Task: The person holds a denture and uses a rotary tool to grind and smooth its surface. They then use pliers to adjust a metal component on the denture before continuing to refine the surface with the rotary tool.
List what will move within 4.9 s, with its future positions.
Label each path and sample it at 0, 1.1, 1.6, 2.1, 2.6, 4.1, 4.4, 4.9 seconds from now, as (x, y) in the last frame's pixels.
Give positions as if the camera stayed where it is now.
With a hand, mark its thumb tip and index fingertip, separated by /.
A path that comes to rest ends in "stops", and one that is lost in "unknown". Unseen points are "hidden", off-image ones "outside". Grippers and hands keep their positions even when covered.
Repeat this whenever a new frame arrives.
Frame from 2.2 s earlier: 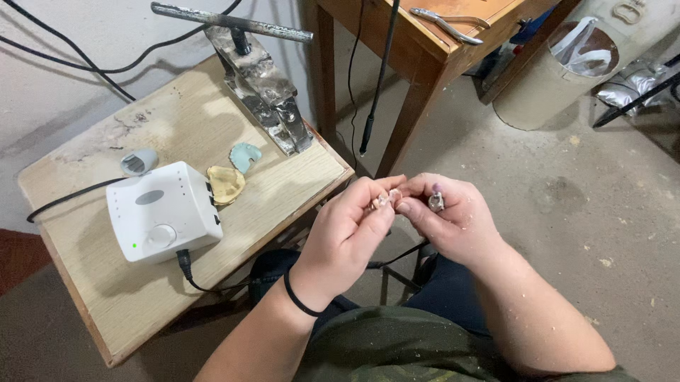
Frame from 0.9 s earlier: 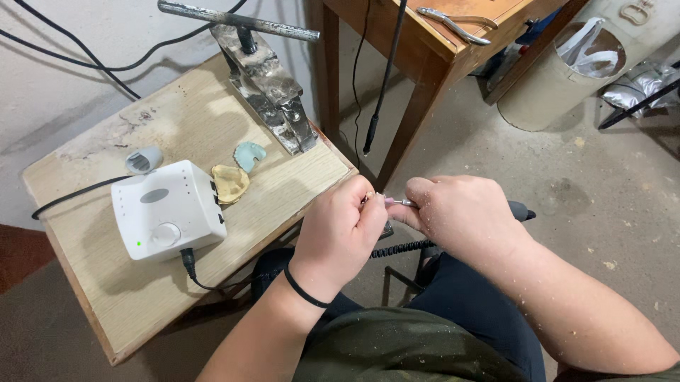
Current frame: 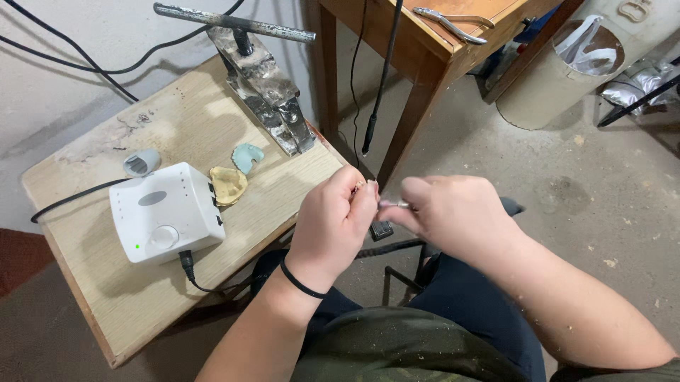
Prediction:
pink partial denture: (368, 188) (405, 196) (405, 202) (404, 201) (406, 188) stops
rotary tool handpiece: (452, 206) (458, 210) (444, 216) (446, 213) (422, 223) stops
left hand: (367, 185)/(367, 206) (386, 217)/(397, 201) (402, 224)/(405, 211) (400, 221)/(402, 213) (401, 214)/(397, 199) (400, 219)/(398, 213) stops
right hand: (385, 205)/(415, 208) (418, 200)/(418, 196) (413, 194)/(407, 199) (419, 192)/(412, 190) (401, 209)/(400, 217) (405, 225)/(406, 226) stops

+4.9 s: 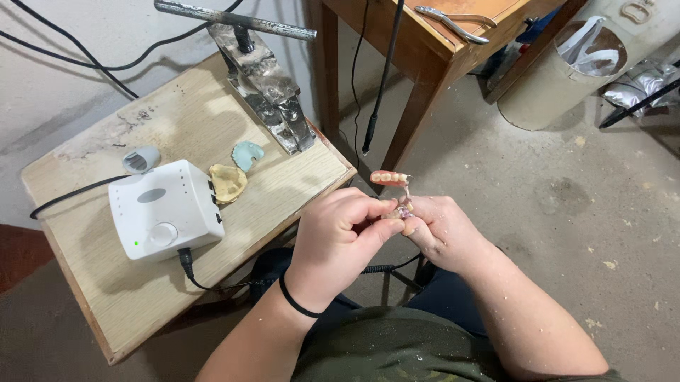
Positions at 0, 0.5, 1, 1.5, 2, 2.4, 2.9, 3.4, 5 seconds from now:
pink partial denture: (401, 189) (396, 183) (379, 179) (281, 182) stops
rotary tool handpiece: (420, 226) (421, 223) (427, 213) (409, 215) (389, 213) (381, 204) (326, 179) (278, 153) (252, 181)
left hand: (396, 218)/(395, 209) (395, 210)/(391, 197) (383, 207)/(380, 195) (286, 200)/(281, 191) (200, 197)/(183, 165) (193, 203)/(182, 168) (210, 217)/(176, 164) (286, 207)/(276, 202) (489, 273)/(514, 208)
right hand: (401, 222)/(402, 227) (395, 212)/(402, 226) (405, 195)/(407, 217) (384, 202)/(369, 174) (361, 200)/(348, 176) (353, 193)/(339, 172) (317, 175)/(311, 155) (274, 155)/(268, 145) (390, 170)/(407, 155)

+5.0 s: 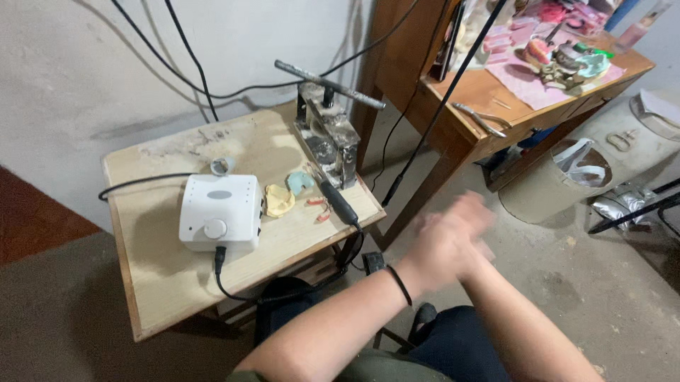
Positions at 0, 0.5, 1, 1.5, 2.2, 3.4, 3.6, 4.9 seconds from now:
pink partial denture: (320, 208) (320, 208) (317, 205) (332, 230) (371, 221) (383, 228) (383, 228) (386, 214)
metal pliers: (481, 118) (481, 118) (470, 115) (416, 214) (401, 254) (408, 246) (407, 242) (415, 200)
left hand: (499, 311)/(522, 258) (415, 252)/(413, 257) (326, 221)/(317, 219) (351, 225)/(344, 227) (373, 239)/(366, 235) (390, 242)/(388, 211) (391, 241)/(384, 210) (402, 237)/(389, 183)
right hand: (416, 220)/(432, 209) (466, 148)/(463, 142) (482, 128)/(488, 127) (410, 240)/(404, 242) (413, 280)/(384, 267) (422, 258)/(404, 265) (424, 254)/(406, 261) (384, 220)/(389, 220)

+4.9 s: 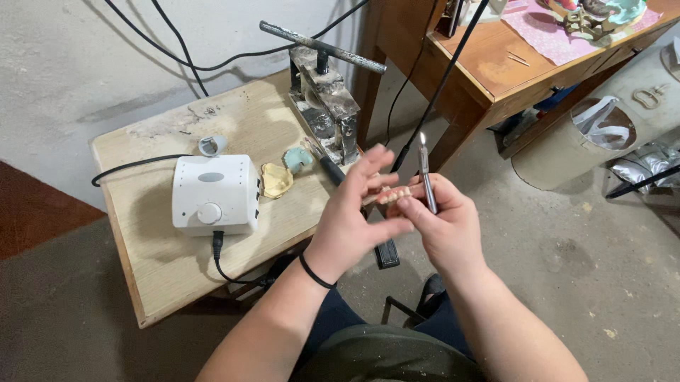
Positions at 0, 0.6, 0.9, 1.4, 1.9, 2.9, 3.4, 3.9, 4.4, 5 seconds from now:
pink partial denture: (393, 193) (371, 205) (374, 206) (374, 204) (375, 205) (383, 205) (373, 192) (368, 180) (366, 179) (367, 221)
metal pliers: (426, 176) (408, 228) (409, 233) (407, 235) (407, 238) (409, 246) (440, 184) (498, 72) stops
left hand: (411, 219)/(396, 158) (374, 184)/(383, 197) (385, 193)/(389, 206) (387, 195)/(384, 209) (388, 198)/(381, 213) (395, 209)/(380, 223) (375, 176)/(382, 184) (370, 182)/(373, 157) (366, 181)/(370, 155) (361, 208)/(372, 200)
right hand: (391, 199)/(396, 199) (411, 244)/(391, 243) (411, 251)/(386, 249) (409, 253)/(386, 254) (408, 257)/(388, 260) (411, 273)/(420, 284) (425, 215)/(416, 199) (491, 85)/(500, 82) (459, 104)/(455, 104) (372, 223)/(374, 213)

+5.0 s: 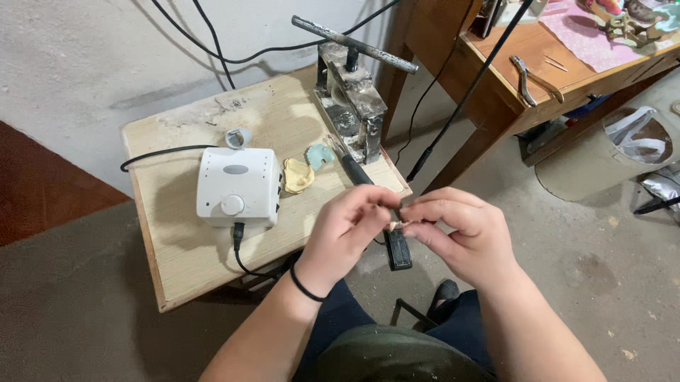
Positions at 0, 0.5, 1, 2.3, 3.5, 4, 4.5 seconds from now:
pink partial denture: (395, 222) (401, 220) (399, 241) hidden (461, 229) (466, 235) (459, 217)
rotary tool handpiece: (354, 171) (354, 171) (354, 171) (434, 220) (516, 237) (512, 237) (481, 243)
left hand: (391, 208)/(401, 201) (404, 231)/(398, 221) (404, 247)/(387, 254) (330, 219)/(330, 217) (456, 249)/(465, 232) (465, 261)/(470, 234) (462, 256)/(460, 224)
right hand: (400, 224)/(403, 214) (414, 226)/(419, 214) (404, 204)/(415, 213) (420, 201)/(411, 214) (478, 235)/(472, 219) (477, 231)/(471, 208) (465, 236)/(438, 228)

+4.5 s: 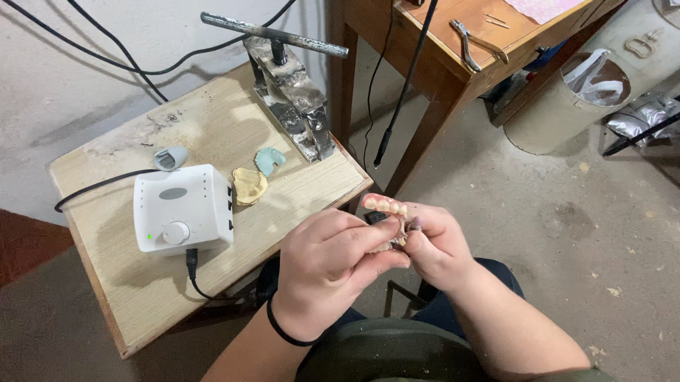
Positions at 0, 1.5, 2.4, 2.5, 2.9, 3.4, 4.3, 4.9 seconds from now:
pink partial denture: (393, 216) (394, 221) (393, 223) (392, 223) (386, 216) (388, 220) (383, 208) (381, 209)
rotary tool handpiece: (422, 239) (416, 239) (415, 237) (414, 237) (414, 232) (423, 227) (410, 223) (407, 224)
left hand: (405, 256)/(392, 226) (401, 265)/(391, 236) (394, 265)/(387, 236) (392, 264)/(385, 237) (379, 255)/(380, 231) (366, 236)/(390, 216) (382, 240)/(378, 218) (379, 239)/(376, 218)
right hand: (408, 232)/(384, 225) (407, 248)/(377, 211) (404, 250)/(376, 214) (404, 249)/(375, 211) (398, 239)/(400, 246) (393, 218)/(403, 238) (379, 220)/(396, 234) (381, 222)/(390, 231)

